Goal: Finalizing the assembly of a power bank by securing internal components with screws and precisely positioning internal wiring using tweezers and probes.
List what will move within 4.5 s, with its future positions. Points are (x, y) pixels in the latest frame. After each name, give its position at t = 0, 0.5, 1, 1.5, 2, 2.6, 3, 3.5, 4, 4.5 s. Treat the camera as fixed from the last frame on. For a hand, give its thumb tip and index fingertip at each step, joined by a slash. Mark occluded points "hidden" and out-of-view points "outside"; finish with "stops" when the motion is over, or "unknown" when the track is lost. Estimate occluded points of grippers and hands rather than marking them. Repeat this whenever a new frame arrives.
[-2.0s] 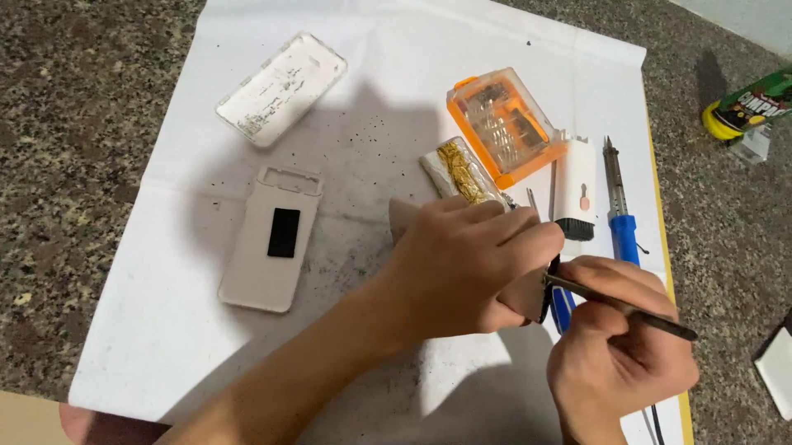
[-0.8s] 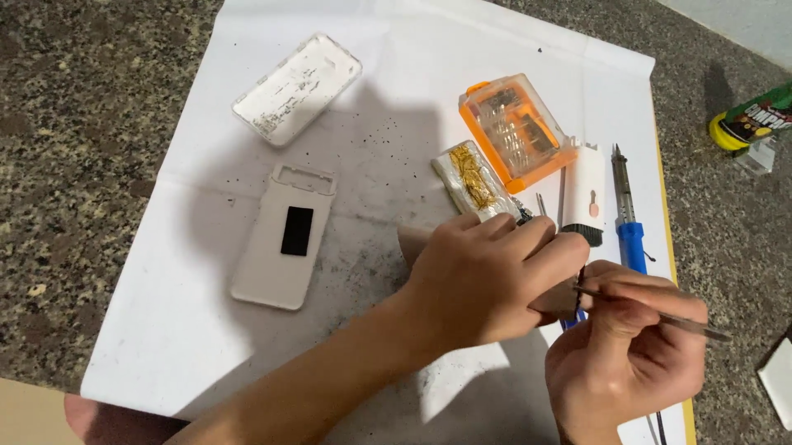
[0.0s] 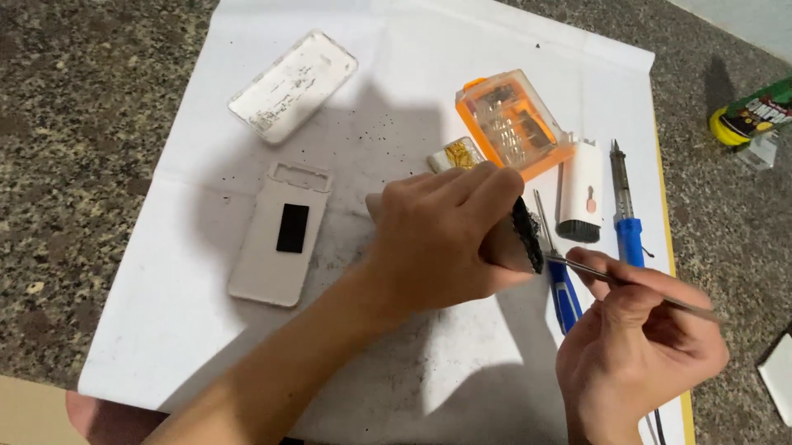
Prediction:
rose gold power bank body: (476, 226) (474, 230) (472, 230) (477, 239) (482, 243) (473, 228) (469, 223) (467, 214) (487, 246) (490, 247)
metal tweezers: (635, 287) (633, 296) (623, 303) (614, 296) (613, 294) (594, 289) (578, 289) (576, 279) (612, 297) (622, 286)
left hand: (481, 225)/(493, 216) (487, 225)/(498, 221) (496, 224)/(505, 213) (521, 235)/(517, 226) (544, 260)/(536, 225) (496, 231)/(501, 217) (491, 226)/(492, 204) (476, 212)/(485, 200) (523, 261)/(529, 227) (527, 277)/(529, 230)
right hand: (631, 276)/(619, 270) (617, 277)/(601, 276) (612, 287)/(596, 274) (586, 276)/(582, 267) (583, 269)/(574, 270) (557, 264)/(557, 258) (543, 265)/(546, 257) (552, 271)/(545, 246) (599, 280)/(572, 272) (607, 274)/(597, 268)

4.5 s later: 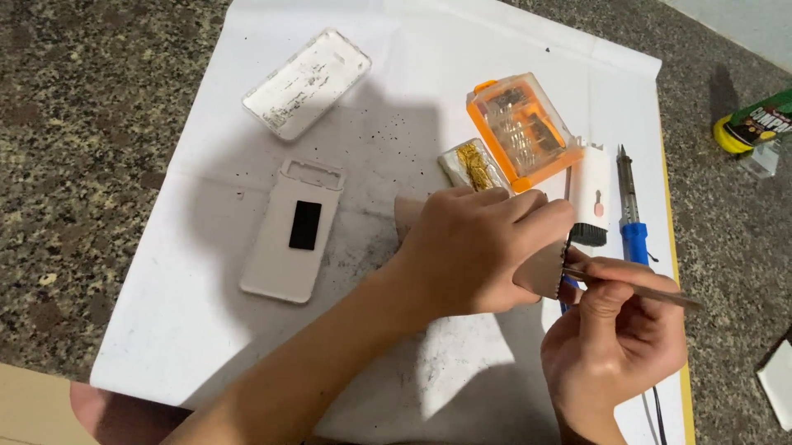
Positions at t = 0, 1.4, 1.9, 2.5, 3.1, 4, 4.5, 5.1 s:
rose gold power bank body: (501, 247) (503, 246) (504, 249) (514, 261) (509, 243) (508, 242) (512, 245) (512, 249)
metal tweezers: (632, 288) (648, 294) (644, 295) (684, 322) (680, 298) (671, 294) (652, 299) (644, 298)
left hand: (536, 278)/(542, 231) (547, 256)/(532, 227) (546, 263)/(543, 225) (562, 278)/(550, 243) (576, 275)/(529, 224) (573, 280)/(535, 213) (562, 271)/(532, 221) (551, 280)/(538, 224)
right hand: (619, 276)/(607, 269) (643, 289)/(626, 267) (620, 281)/(605, 268) (705, 311)/(657, 313) (685, 292)/(655, 286) (675, 288)/(648, 280) (642, 294)/(619, 268) (614, 295)/(599, 278)

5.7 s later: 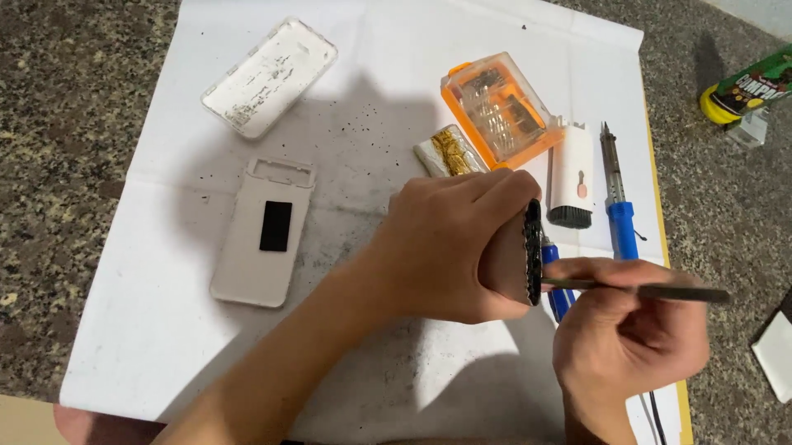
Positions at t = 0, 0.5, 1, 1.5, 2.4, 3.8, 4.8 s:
metal tweezers: (635, 289) (643, 272) (620, 249) (641, 282) (621, 265) (647, 284) (667, 340)
left hand: (528, 279)/(518, 216) (532, 285)/(520, 213) (525, 290)/(524, 223) (526, 293)/(529, 230) (531, 303)/(524, 231) (521, 306)/(538, 229) (531, 305)/(534, 227)
right hand: (634, 276)/(617, 274) (638, 276)/(619, 264) (623, 246)/(596, 247) (637, 278)/(621, 270) (612, 274)/(583, 265) (664, 262)/(639, 279) (627, 341)/(641, 321)

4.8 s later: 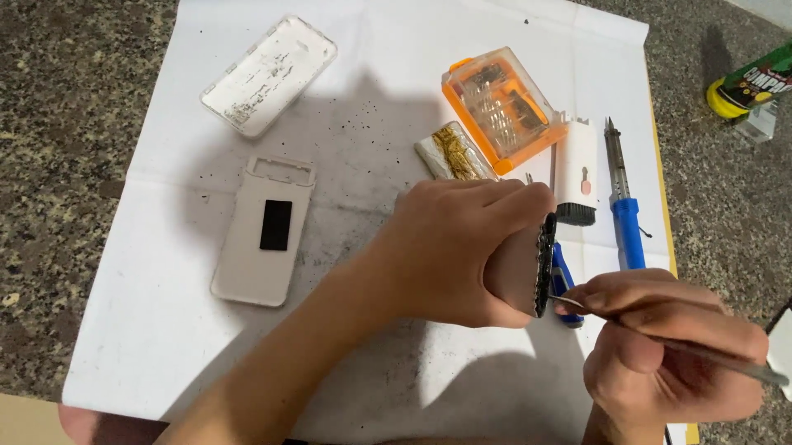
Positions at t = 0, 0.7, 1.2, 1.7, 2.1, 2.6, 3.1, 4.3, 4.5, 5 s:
metal tweezers: (668, 340) (665, 320) (662, 333) (686, 336) (676, 333) (665, 329) (664, 283) (664, 307) (664, 308) (682, 313)
left hand: (531, 304)/(533, 225) (534, 300)/(536, 218) (544, 308)/(536, 222) (531, 301)/(533, 222) (538, 303)/(536, 220) (543, 299)/(533, 222) (547, 294)/(530, 223) (535, 288)/(531, 224) (536, 282)/(532, 225) (537, 299)/(534, 229)
right hand: (628, 342)/(643, 320) (650, 311)/(642, 304) (640, 331)/(640, 319) (689, 319)/(677, 328) (654, 329)/(645, 320) (647, 306)/(628, 315) (647, 269)/(639, 274) (664, 281)/(654, 293) (661, 291)/(655, 292) (684, 286)/(665, 295)

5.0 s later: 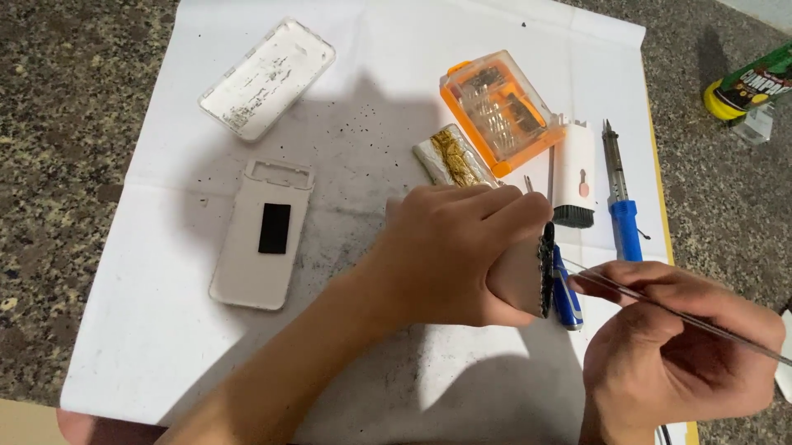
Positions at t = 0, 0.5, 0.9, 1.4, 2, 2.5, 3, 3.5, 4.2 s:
rose gold power bank body: (493, 256) (492, 259) (493, 261) (495, 264) (497, 269) (495, 265) (495, 263) (485, 237) (482, 238)
metal tweezers: (676, 313) (664, 310) (667, 320) (666, 308) (666, 330) (677, 319) (679, 316) (693, 311) (653, 306)
left hand: (532, 299)/(529, 230) (529, 289)/(533, 235) (534, 291)/(538, 234) (538, 309)/(546, 237) (534, 296)/(541, 251) (530, 295)/(541, 241) (543, 302)/(546, 243) (528, 267)/(520, 202) (543, 277)/(524, 203)
right hand: (677, 286)/(659, 295) (639, 300)/(653, 280) (651, 305)/(675, 309) (647, 298)/(657, 277) (647, 308)/(679, 311) (663, 305)/(679, 297) (682, 290)/(686, 305) (687, 282)/(697, 306) (631, 295)/(641, 288)

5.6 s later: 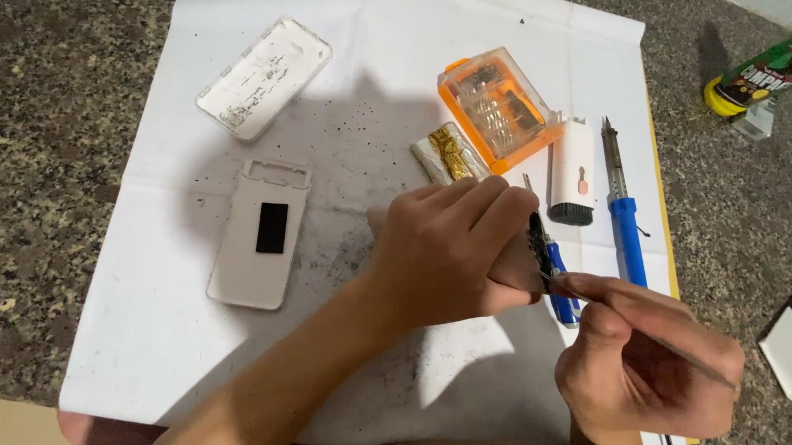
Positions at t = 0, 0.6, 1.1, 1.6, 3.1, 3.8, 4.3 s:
metal tweezers: (641, 330) (646, 284) (637, 275) (631, 266) (654, 296) (642, 290) (640, 284)
left hand: (525, 252)/(514, 224) (559, 267)/(528, 232) (557, 269)/(527, 235) (566, 276)/(528, 234) (532, 249)/(510, 227) (529, 246)/(514, 228) (545, 258)/(516, 228)
right hand: (603, 309)/(630, 311) (634, 255)/(624, 271) (626, 266)/(618, 272) (622, 250)/(601, 268) (653, 264)/(648, 286) (638, 289)/(636, 281) (634, 285)/(630, 271)

